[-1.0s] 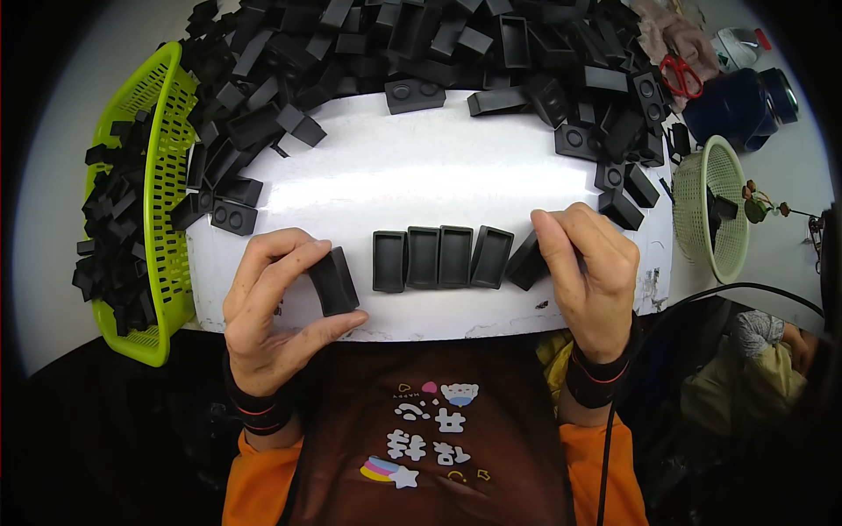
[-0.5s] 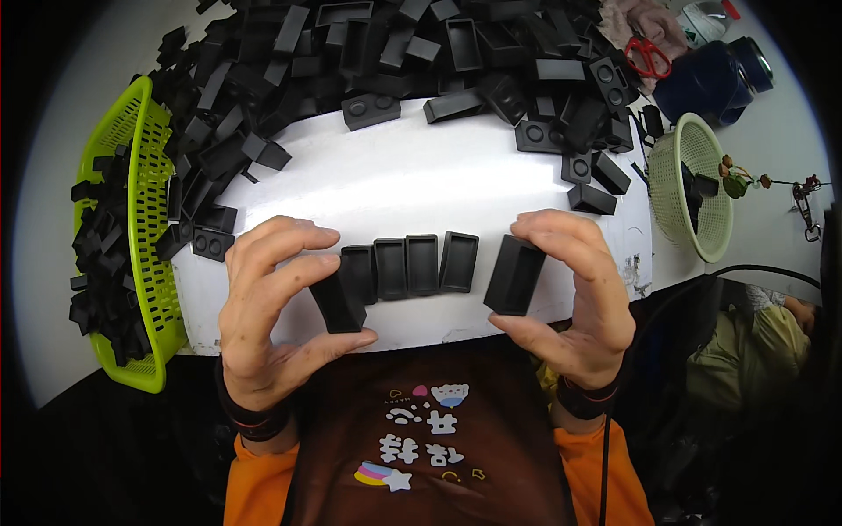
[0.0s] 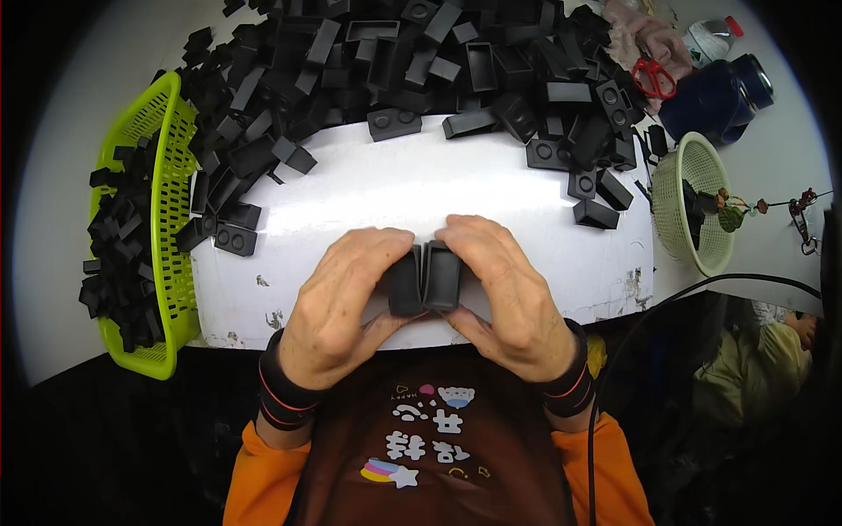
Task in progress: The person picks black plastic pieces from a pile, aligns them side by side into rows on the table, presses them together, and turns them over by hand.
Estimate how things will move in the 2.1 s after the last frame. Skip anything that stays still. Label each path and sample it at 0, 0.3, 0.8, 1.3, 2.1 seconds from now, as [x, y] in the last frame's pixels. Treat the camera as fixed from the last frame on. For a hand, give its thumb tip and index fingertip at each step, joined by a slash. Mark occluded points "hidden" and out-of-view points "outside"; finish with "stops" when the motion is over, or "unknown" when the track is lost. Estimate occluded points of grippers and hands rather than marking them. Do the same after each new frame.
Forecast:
black plastic piece: hidden hidden hidden [481, 291] [473, 243]
black plastic piece: [377, 279] [378, 284] [380, 291] [380, 300] hidden
black plastic piece: [404, 280] [385, 296] [402, 284] [400, 293] [399, 239]
black plastic piece: [441, 276] [458, 294] [427, 284] [424, 292] [415, 232]
black plastic piece: [462, 274] [458, 279] [451, 287] [452, 291] [453, 241]
left hand: [409, 308]/[408, 242] [371, 328]/[392, 231] [408, 317]/[405, 248] [397, 242]/[379, 244] [465, 297]/[429, 207]
right hand: [451, 302]/[447, 234] [497, 309]/[465, 234] [447, 318]/[435, 257] [459, 249]/[467, 243] [519, 273]/[491, 235]

